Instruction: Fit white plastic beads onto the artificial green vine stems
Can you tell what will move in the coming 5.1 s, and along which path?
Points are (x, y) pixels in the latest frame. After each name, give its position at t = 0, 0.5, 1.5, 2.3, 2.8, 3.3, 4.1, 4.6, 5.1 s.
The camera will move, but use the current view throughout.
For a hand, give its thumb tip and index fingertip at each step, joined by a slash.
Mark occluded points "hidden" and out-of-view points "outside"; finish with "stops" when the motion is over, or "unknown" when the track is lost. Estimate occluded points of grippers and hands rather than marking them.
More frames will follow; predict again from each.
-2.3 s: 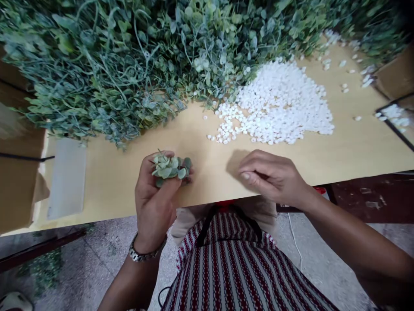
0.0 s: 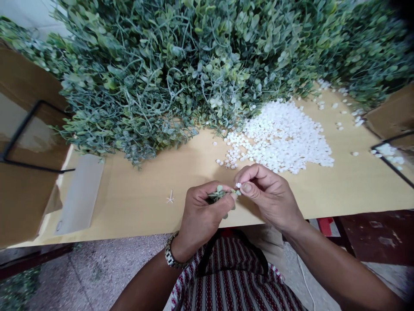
green leafy vine sprig: (223, 194) (223, 192) (223, 191) (221, 190) (224, 196) (226, 202) stops
small white plastic bead: (238, 185) (237, 186) (238, 187) (235, 188) (243, 192) (244, 205) hidden hidden hidden
left hand: (235, 194)/(236, 198) (232, 192)/(233, 200) (232, 194)/(232, 202) (231, 191)/(231, 203) (221, 190)/(228, 188) (220, 193)/(227, 192) (231, 196)/(233, 199) (229, 194)/(232, 201) (226, 196)/(233, 201)
right hand: (238, 185)/(240, 186) (239, 187)/(239, 189) (240, 188)/(241, 191) (238, 192)/(236, 194) (245, 197)/(244, 198) (241, 167)/(236, 168) (235, 190)/(238, 191) (236, 189)/(237, 192) (235, 193)/(233, 194)

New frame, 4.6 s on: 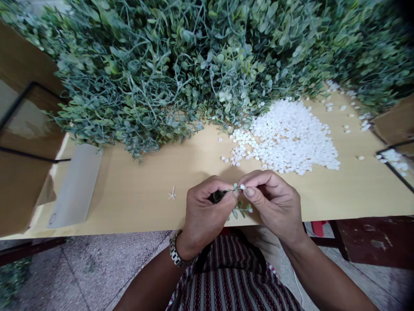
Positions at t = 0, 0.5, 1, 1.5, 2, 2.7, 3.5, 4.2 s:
green leafy vine sprig: (234, 200) (232, 199) (235, 201) (236, 202) (236, 203) (229, 190) (239, 202) (233, 186)
small white plastic bead: (242, 187) (239, 188) (240, 188) (240, 188) (237, 189) (221, 176) (230, 184) hidden
left hand: (236, 193)/(239, 200) (232, 194)/(240, 200) (233, 194)/(241, 201) (233, 194)/(242, 201) (233, 194)/(240, 203) (231, 198)/(226, 168) (235, 195)/(229, 161) (253, 241)/(285, 227)
right hand: (244, 187)/(245, 190) (242, 192)/(240, 193) (243, 192)/(241, 193) (243, 192)/(242, 194) (240, 193)/(239, 195) (250, 189)/(250, 186) (244, 193)/(236, 186) (243, 184)/(243, 190)

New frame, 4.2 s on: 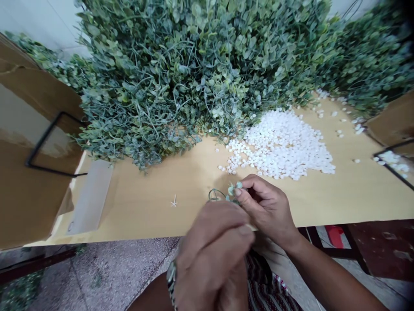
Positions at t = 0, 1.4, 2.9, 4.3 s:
green leafy vine sprig: (228, 193) (207, 192) (229, 203) (229, 208)
left hand: (241, 240)/(256, 223) (214, 189)/(213, 192) (241, 202)/(252, 209) (235, 205)/(245, 216)
right hand: (236, 191)/(237, 196) (237, 173)/(233, 177) (249, 196)/(248, 197) (245, 201)/(244, 201)

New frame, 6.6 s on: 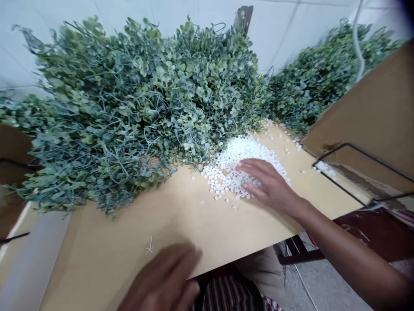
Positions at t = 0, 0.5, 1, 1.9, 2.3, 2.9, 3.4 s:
thin bare green vine stem: hidden hidden hidden (164, 228) (151, 222) (190, 263) (195, 251)
right hand: (242, 189)/(235, 174) (249, 193)/(241, 173) (251, 192)/(244, 174) unknown

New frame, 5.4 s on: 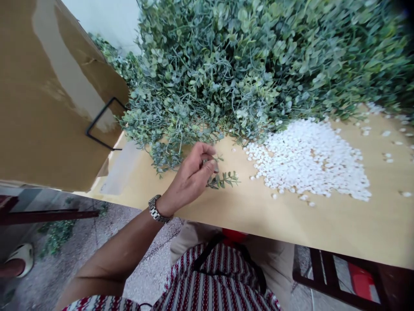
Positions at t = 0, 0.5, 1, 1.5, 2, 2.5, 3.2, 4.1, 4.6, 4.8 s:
green leafy vine sprig: (221, 177) (237, 194) (238, 186) (255, 201) (263, 212) (266, 213) (262, 215) stops
small white plastic bead: hidden hidden hidden (277, 194) (273, 193) (275, 194) (269, 194) stops
left hand: (217, 161)/(220, 157) (239, 183)/(239, 178) (241, 175)/(240, 174) (259, 190)/(255, 191) (267, 196)/(264, 198) (267, 198)/(265, 202) (262, 196)/(265, 205) stops

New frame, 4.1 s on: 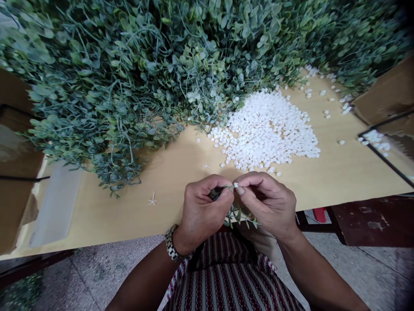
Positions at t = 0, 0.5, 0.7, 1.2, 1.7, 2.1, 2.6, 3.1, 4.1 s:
green leafy vine sprig: (235, 210) (236, 210) (236, 211) (234, 210) (225, 195) (232, 194) (226, 197) (226, 207) (233, 215)
small white plastic bead: (235, 185) (237, 184) (238, 184) (235, 183) (214, 162) hidden hidden hidden hidden
small white plastic bead: hidden hidden hidden hidden hidden hidden hidden (276, 180) (244, 204)
left hand: (230, 189)/(236, 197) (232, 188)/(238, 198) (231, 188)/(237, 199) (229, 184)/(235, 192) (216, 169)/(212, 163) (234, 197)/(239, 197) (222, 184)/(226, 179) (228, 190)/(226, 190) (237, 204)/(247, 218)
right hand: (239, 189)/(237, 191) (239, 189)/(238, 189) (240, 190)/(237, 189) (240, 189)/(234, 185) (245, 197)/(241, 195) (240, 196)/(235, 192) (285, 173)/(278, 168) (277, 183)/(275, 181) (243, 201)/(239, 201)

